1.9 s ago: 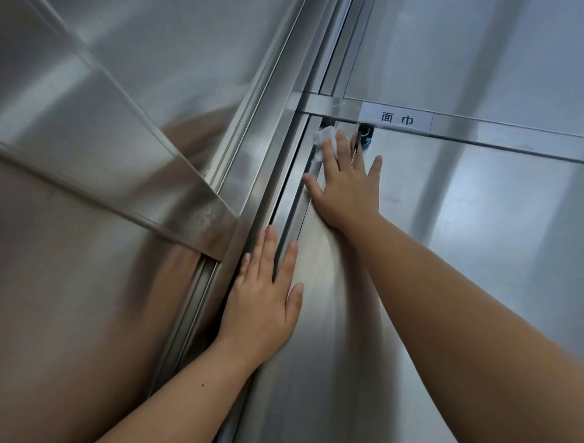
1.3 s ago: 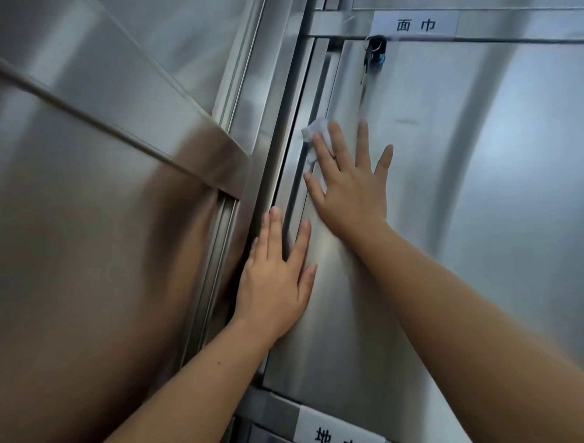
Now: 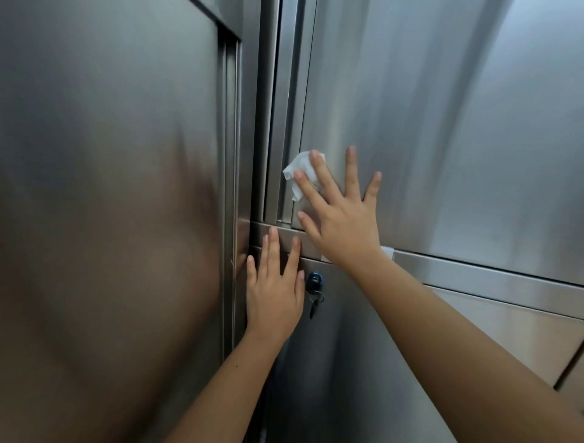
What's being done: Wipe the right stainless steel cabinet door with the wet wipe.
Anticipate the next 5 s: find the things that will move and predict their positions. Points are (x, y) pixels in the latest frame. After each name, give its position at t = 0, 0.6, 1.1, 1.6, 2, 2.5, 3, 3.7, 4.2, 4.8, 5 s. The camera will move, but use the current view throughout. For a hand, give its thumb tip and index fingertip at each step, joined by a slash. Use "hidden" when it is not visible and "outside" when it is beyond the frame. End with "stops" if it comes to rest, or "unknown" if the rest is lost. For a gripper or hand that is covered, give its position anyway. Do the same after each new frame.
white wet wipe: (303, 171) (293, 207) (274, 246) (274, 273) (285, 288) (277, 271) (278, 272) (277, 265) (270, 270) (276, 253) (274, 259)
left hand: (297, 269)/(291, 240) (293, 316)/(285, 280) (286, 328)/(284, 293) (281, 343)/(279, 311) (280, 349)/(278, 311) (281, 344)/(277, 309) (281, 345)/(278, 312) (277, 362)/(271, 327) (273, 365)/(264, 334) stops
right hand: (299, 209)/(301, 163) (293, 246)/(294, 201) (277, 283)/(271, 241) (275, 305)/(271, 265) (288, 321)/(289, 283) (281, 300)/(281, 269) (286, 296)/(280, 268) (279, 292)/(282, 260) (267, 299)/(275, 266) (268, 280)/(280, 248) (264, 287)/(278, 254)

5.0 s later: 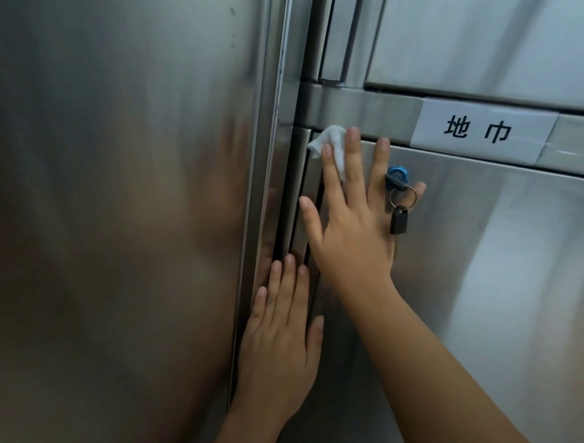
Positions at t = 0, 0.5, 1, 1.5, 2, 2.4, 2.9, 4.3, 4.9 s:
white wet wipe: (330, 146) (311, 213) (303, 255) (298, 284) (289, 312) (287, 311) (280, 353) (274, 415) (281, 376)
left hand: (315, 312)/(299, 265) (316, 339)/(302, 289) (311, 380)/(299, 332) (302, 408)/(292, 359) (300, 439)/(285, 387) (291, 442)/(275, 397) outside/(252, 399) outside/(250, 408) outside/(257, 400)
right hand: (309, 191)/(336, 141) (300, 261)/(317, 208) (295, 301)/(309, 248) (296, 328)/(300, 276) (303, 356)/(294, 306) (303, 349)/(291, 303) (291, 396)/(277, 353) outside/(265, 419) (295, 415)/(280, 378)

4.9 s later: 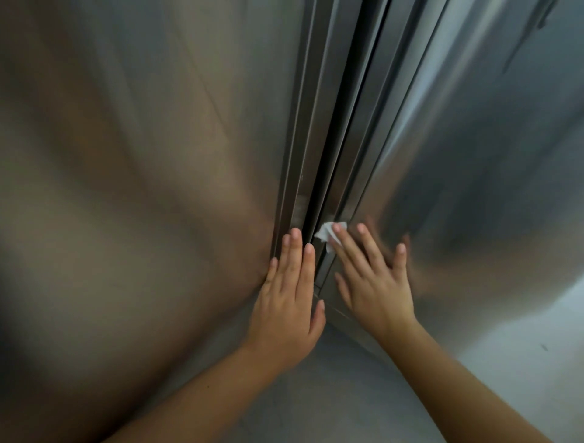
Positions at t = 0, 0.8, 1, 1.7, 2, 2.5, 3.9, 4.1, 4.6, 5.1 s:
white wet wipe: (330, 234) (367, 142) (358, 181) outside outside outside outside outside (420, 77) (392, 147)
left hand: (317, 298)/(303, 242) (338, 263)/(309, 198) (344, 245)/(315, 177) (388, 146)/(352, 65) (402, 122)/(366, 12) (383, 147)/(357, 49) (382, 136)/(353, 39) (381, 142)/(349, 39) (365, 206)/(330, 131) (344, 258)/(316, 199)
right hand: (338, 271)/(329, 234) (375, 189)/(381, 128) (371, 224)/(368, 171) (403, 71)/outside outside outside (417, 13)/outside outside (382, 145)/(419, 67) (361, 198)/(384, 140)

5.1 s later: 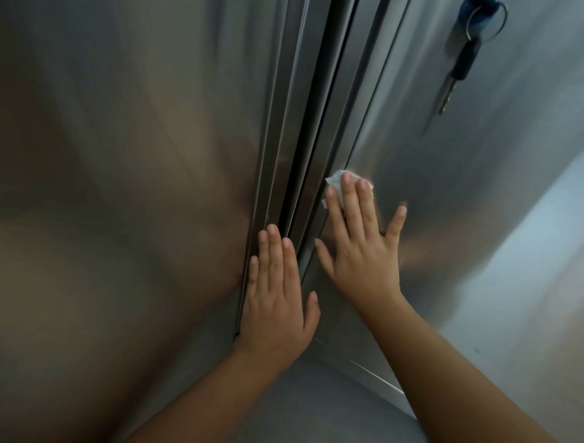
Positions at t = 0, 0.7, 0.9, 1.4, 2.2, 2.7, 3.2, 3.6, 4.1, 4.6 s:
white wet wipe: (344, 187) (324, 223) (319, 237) (300, 287) (296, 288) (337, 169) outside (382, 57) (379, 80) (395, 144)
left hand: (308, 288)/(281, 235) (296, 303)/(272, 257) (292, 311)/(269, 265) (292, 316)/(271, 267) (284, 315)/(273, 271) (311, 266)/(288, 212) (350, 174)/(318, 96) (344, 171)/(323, 91) (344, 179)/(320, 100) (371, 200)/(364, 128)
right hand: (321, 231)/(337, 182) (305, 263)/(317, 223) (302, 276)/(310, 238) (295, 320)/(292, 288) (299, 322)/(292, 287) (326, 216)/(336, 163) (350, 74)/outside (341, 118)/(375, 53) (352, 142)/(375, 73) (387, 189)/(403, 145)

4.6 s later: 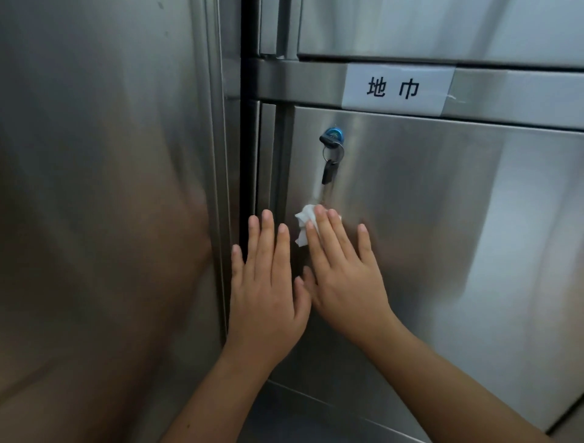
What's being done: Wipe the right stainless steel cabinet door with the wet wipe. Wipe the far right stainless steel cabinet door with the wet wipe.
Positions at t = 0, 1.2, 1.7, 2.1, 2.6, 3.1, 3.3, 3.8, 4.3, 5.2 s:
white wet wipe: (310, 223) outside hidden hidden hidden hidden hidden hidden hidden hidden
left hand: (294, 273)/(279, 223) (533, 251)/(500, 231) unknown
right hand: (310, 258)/(318, 221) outside unknown

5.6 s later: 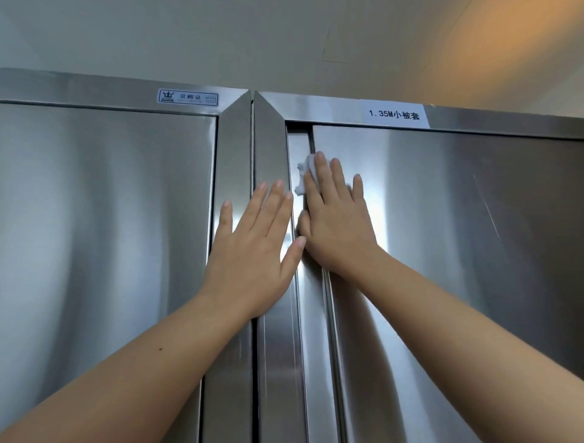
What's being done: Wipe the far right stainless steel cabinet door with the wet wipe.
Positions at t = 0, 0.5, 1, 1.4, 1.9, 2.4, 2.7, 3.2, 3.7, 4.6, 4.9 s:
white wet wipe: (309, 173) (308, 167) (308, 158) (315, 218) (316, 237) (320, 271) (321, 282) (331, 363) (336, 434) outside outside
left hand: (300, 232)/(286, 195) (299, 239)/(285, 192) (302, 254)/(284, 203) (310, 290)/(283, 242) (311, 323)/(285, 266) (304, 363)/(286, 300) (300, 384)/(285, 317) (303, 423)/(284, 351) outside/(286, 400) outside outside
right hand: (305, 206)/(309, 160) (299, 200)/(307, 159) (302, 189)/(308, 149) (309, 255)/(312, 209) (311, 278)/(315, 226) (307, 320)/(316, 263) (312, 329)/(318, 273) (323, 417)/(330, 352) outside/(334, 423) outside outside

